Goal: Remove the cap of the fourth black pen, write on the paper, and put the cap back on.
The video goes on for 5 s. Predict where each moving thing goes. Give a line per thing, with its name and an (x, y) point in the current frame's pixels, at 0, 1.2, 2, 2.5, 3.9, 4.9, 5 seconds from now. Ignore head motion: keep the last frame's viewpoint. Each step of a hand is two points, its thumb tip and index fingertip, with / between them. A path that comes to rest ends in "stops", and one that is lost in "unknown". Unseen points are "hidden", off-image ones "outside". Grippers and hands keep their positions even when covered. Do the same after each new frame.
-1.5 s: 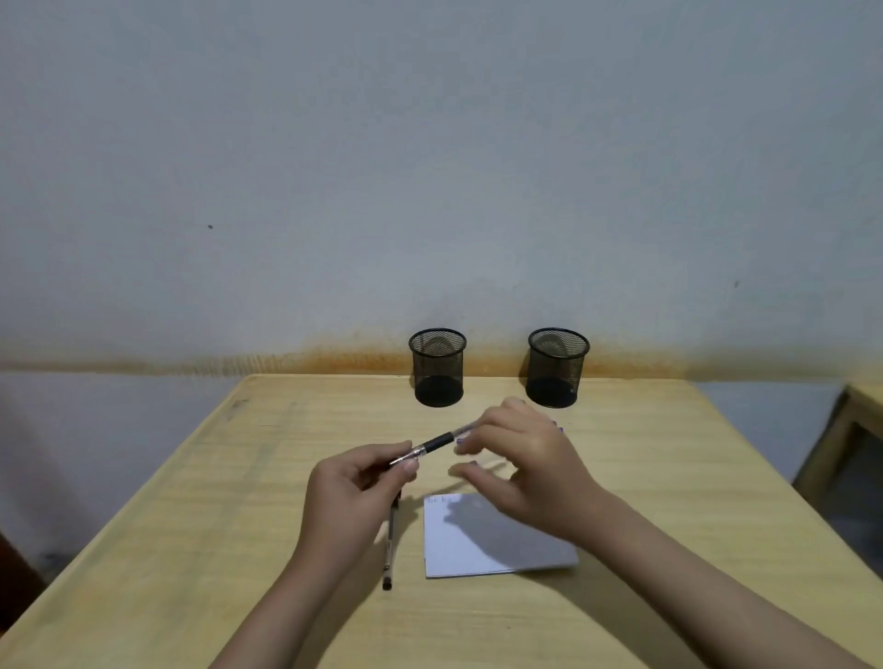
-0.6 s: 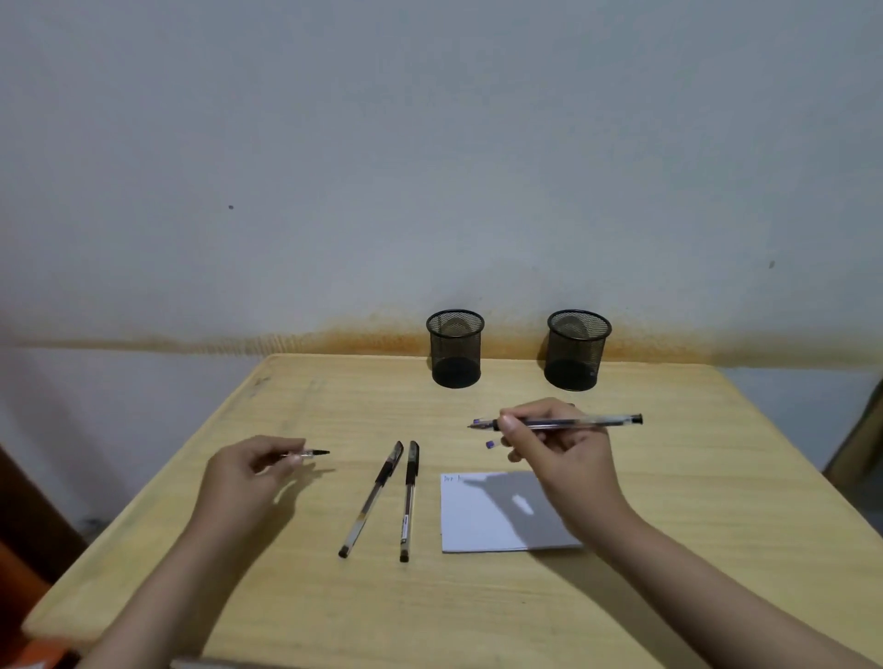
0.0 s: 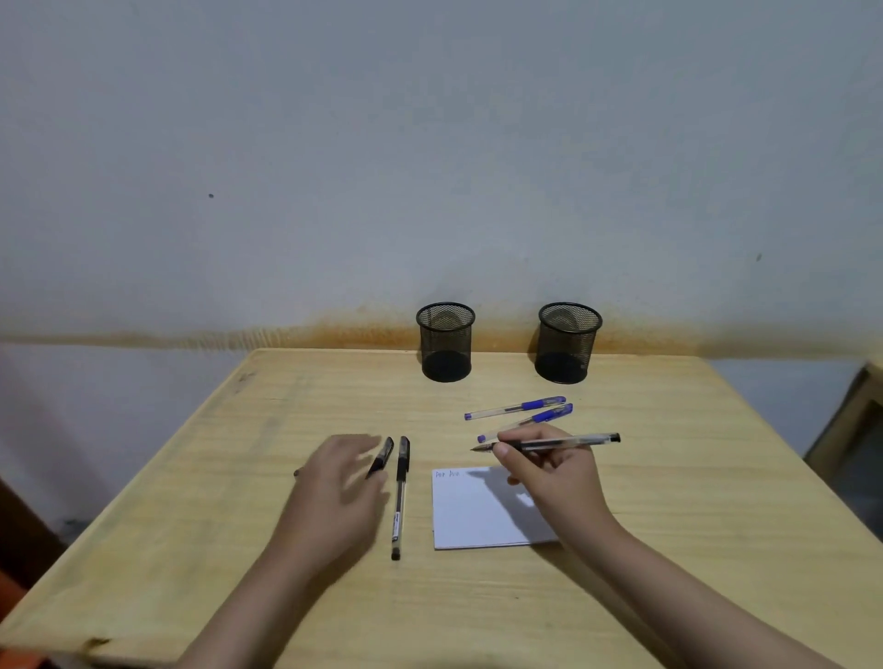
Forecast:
black gel pen: (548, 443) (514, 441) (516, 440) (520, 441) (491, 448) (457, 451) (432, 474)
black pen cap: (298, 472) (298, 472) (298, 472) (298, 472) (350, 450) (393, 445) (378, 445)
left hand: (384, 473)/(386, 443) (509, 549)/(497, 490) (509, 550)/(497, 492) (508, 549)/(496, 491) (343, 456)/(354, 454) (382, 449)/(391, 446) (368, 447)/(384, 442)
right hand: (498, 448)/(498, 442) (476, 447)/(489, 454) (479, 454)/(494, 456) (484, 453)/(499, 455) (460, 441)/(454, 444) (417, 457)/(423, 448) (409, 476)/(402, 455)

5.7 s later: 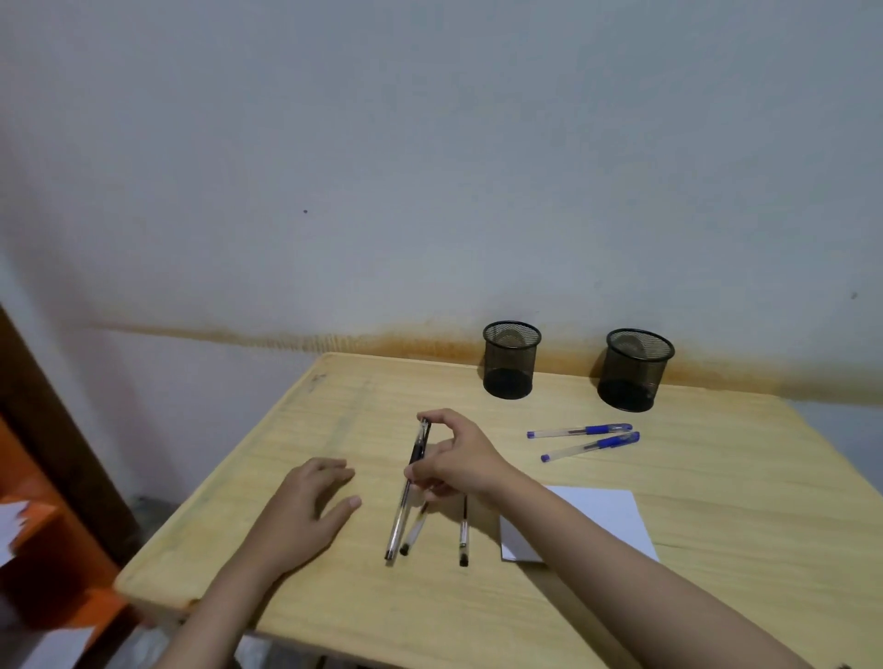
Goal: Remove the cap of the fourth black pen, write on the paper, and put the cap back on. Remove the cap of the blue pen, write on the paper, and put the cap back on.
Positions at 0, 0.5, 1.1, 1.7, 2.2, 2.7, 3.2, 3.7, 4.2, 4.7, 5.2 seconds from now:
black gel pen: (407, 491) (378, 495) (391, 491) stops
black pen cap: (422, 432) (393, 450) stops
blue gel pen: (590, 447) (590, 447) (590, 447) (561, 405) (550, 392) (574, 405) (651, 411) (631, 434) (604, 471) (596, 465) (594, 467)
blue pen cap: (625, 439) (625, 439) (625, 439) (562, 434) (498, 429) (531, 435) (503, 446) (518, 464) stops
left hand: (360, 500)/(353, 478) (357, 491)/(356, 469) (354, 491)/(356, 469) (360, 476)/(361, 455) (514, 443)/(511, 425) (552, 439)/(555, 441) (511, 447)/(514, 448) (521, 450)/(519, 438) (575, 563)/(565, 511) stops
right hand: (408, 479)/(417, 420) (379, 484)/(390, 460) (517, 439)/(519, 422) (562, 415)/(562, 414) (547, 388)/(550, 398) (562, 391)/(553, 417) (637, 402)/(624, 422) (616, 424)/(604, 445) (555, 453)/(571, 467) (547, 460)/(562, 469) (555, 471)/(570, 474)

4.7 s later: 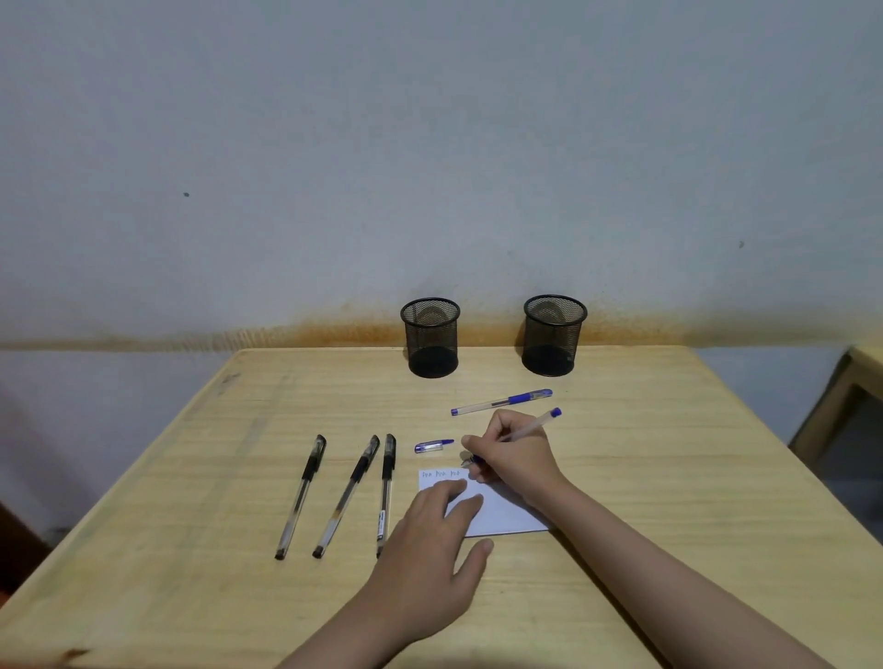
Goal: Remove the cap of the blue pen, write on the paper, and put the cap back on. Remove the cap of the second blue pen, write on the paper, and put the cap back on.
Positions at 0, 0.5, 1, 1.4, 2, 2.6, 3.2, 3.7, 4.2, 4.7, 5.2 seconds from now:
blue gel pen: (513, 436) (513, 441) (516, 442) (520, 442) (529, 441) (544, 443) (567, 438) (568, 445) (587, 505) (623, 526) (625, 549)
blue pen cap: (433, 446) (433, 446) (433, 446) (433, 446) (433, 446) (438, 441) (470, 418) (462, 420) (495, 432) (572, 452) (576, 460)
left hand: (489, 536)/(485, 488) (487, 536)/(484, 490) (488, 535)/(485, 489) (488, 536)/(483, 490) (490, 538)/(484, 490) (434, 443)/(435, 431) (465, 417)/(472, 415) (449, 418)/(459, 416) (484, 441)/(486, 403) (512, 529)/(519, 497) (510, 525)/(518, 497)
right hand: (466, 436)/(480, 444) (475, 446)/(488, 448) (475, 448)/(488, 450) (479, 445)/(492, 449) (487, 438)/(499, 443) (492, 409)/(493, 422) (503, 406)/(500, 411) (490, 417)/(485, 417) (522, 453)/(514, 445) (583, 472)/(582, 472) (530, 401)/(519, 375)

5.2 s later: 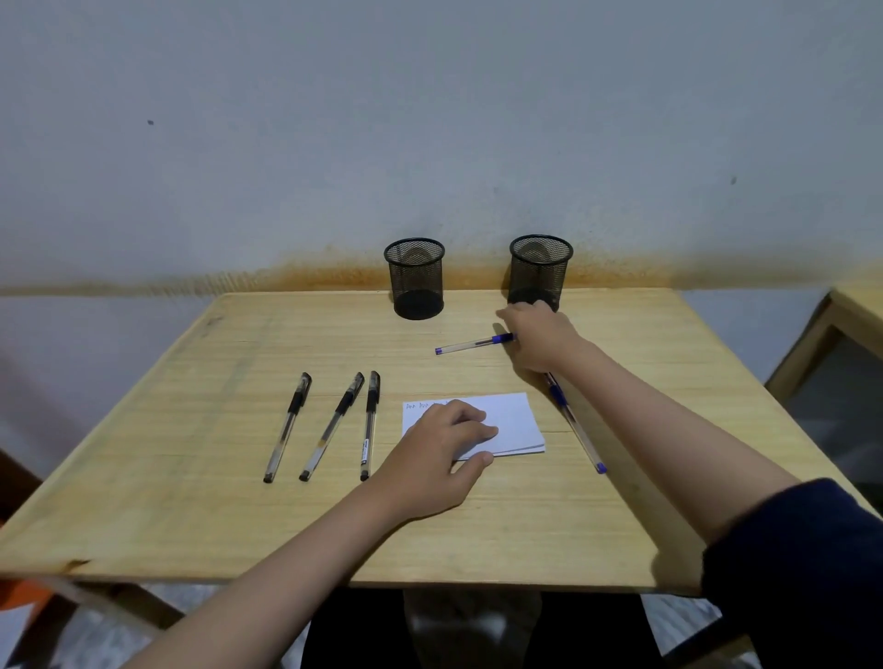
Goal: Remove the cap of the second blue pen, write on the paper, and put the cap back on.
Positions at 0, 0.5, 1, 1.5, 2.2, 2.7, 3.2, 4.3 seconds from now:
blue gel pen: (483, 342) (471, 320) (537, 339) (524, 339) (554, 300) (544, 328) (493, 347) (505, 370)
blue pen cap: (512, 337) (507, 325) (484, 376) (480, 381) (438, 360) (448, 387) (438, 385) (438, 385)
left hand: (488, 450)/(497, 425) (490, 450)/(497, 423) (491, 399)/(473, 362) (492, 379)/(489, 368) (438, 359)/(442, 350) (440, 363)/(439, 347) (451, 447)/(453, 421) (464, 458)/(457, 406)
right hand: (513, 340)/(503, 316) (503, 330)/(492, 311) (494, 364)/(514, 345) (497, 346)/(504, 362) (525, 306)/(527, 318) (516, 332)/(517, 344) (459, 352)/(464, 362) (472, 370)/(484, 377)

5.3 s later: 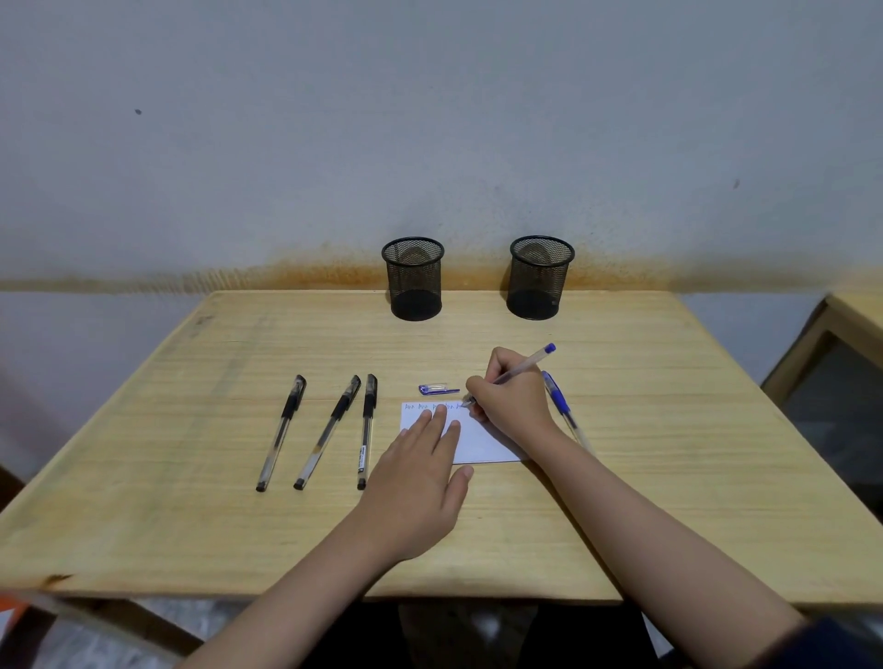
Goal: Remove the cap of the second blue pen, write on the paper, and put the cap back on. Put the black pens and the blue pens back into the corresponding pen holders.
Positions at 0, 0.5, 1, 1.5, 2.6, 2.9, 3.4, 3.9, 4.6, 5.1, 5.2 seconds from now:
black gel pen: (280, 433) (280, 433) (280, 433) (280, 433) (280, 433) (280, 433) (280, 433) (280, 433) (298, 396) (338, 426) (339, 426)
blue gel pen: (509, 374) (512, 373) (523, 367) (527, 362) (512, 362) (511, 362) (496, 361) (491, 394) (598, 414) (581, 418) (581, 417)
blue pen cap: (437, 390) (437, 390) (442, 391) (449, 376) (441, 358) (445, 361) (428, 362) (435, 369) (572, 378) (548, 379) (548, 379)
left hand: (469, 462)/(457, 413) (468, 462)/(459, 412) (443, 385)/(444, 368) (450, 373)/(451, 369) (448, 360)/(454, 348) (453, 364)/(459, 354) (436, 374)/(442, 359) (437, 377)/(447, 361) (366, 403)/(304, 388) (354, 410)/(342, 395) (352, 408)/(348, 401)
right hand: (475, 381)/(488, 386) (478, 378)/(491, 384) (482, 348)/(495, 371) (496, 340)/(495, 360) (484, 342)/(489, 358) (477, 347)/(481, 363) (457, 352)/(463, 363) (480, 380)/(464, 375) (591, 396)/(585, 398) (549, 408)/(564, 399) (548, 407)/(562, 399)

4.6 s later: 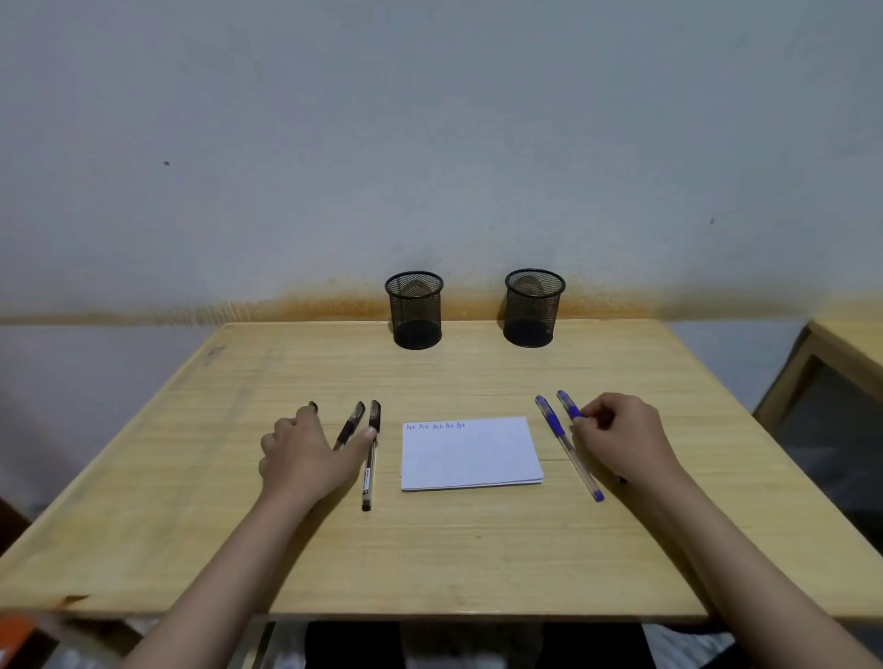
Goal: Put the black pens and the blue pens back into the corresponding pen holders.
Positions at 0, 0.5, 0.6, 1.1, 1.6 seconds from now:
black gel pen: (306, 421) (345, 448) (346, 449) (344, 414) (405, 200)
blue gel pen: (568, 448) (575, 445) (577, 445) (569, 369) (545, 160)
blue pen cap: (544, 407) (537, 410) (536, 410) (537, 350) (566, 182)
blue gel pen: (592, 436) (576, 440) (576, 439) (576, 394) (567, 219)
blue pen cap: (566, 401) (543, 403) (543, 403) (545, 347) (580, 179)
pair of black gel pens: (359, 450) (351, 441) (352, 441) (354, 412) (401, 219)
left hand: (370, 428)/(311, 414) (358, 435)/(347, 420) (357, 433)/(353, 426) (369, 393)/(374, 390) (401, 217)/(407, 205)
right hand: (584, 419)/(579, 421) (545, 431)/(559, 422) (544, 430)/(558, 423) (549, 382)/(556, 386) (552, 209)/(559, 204)

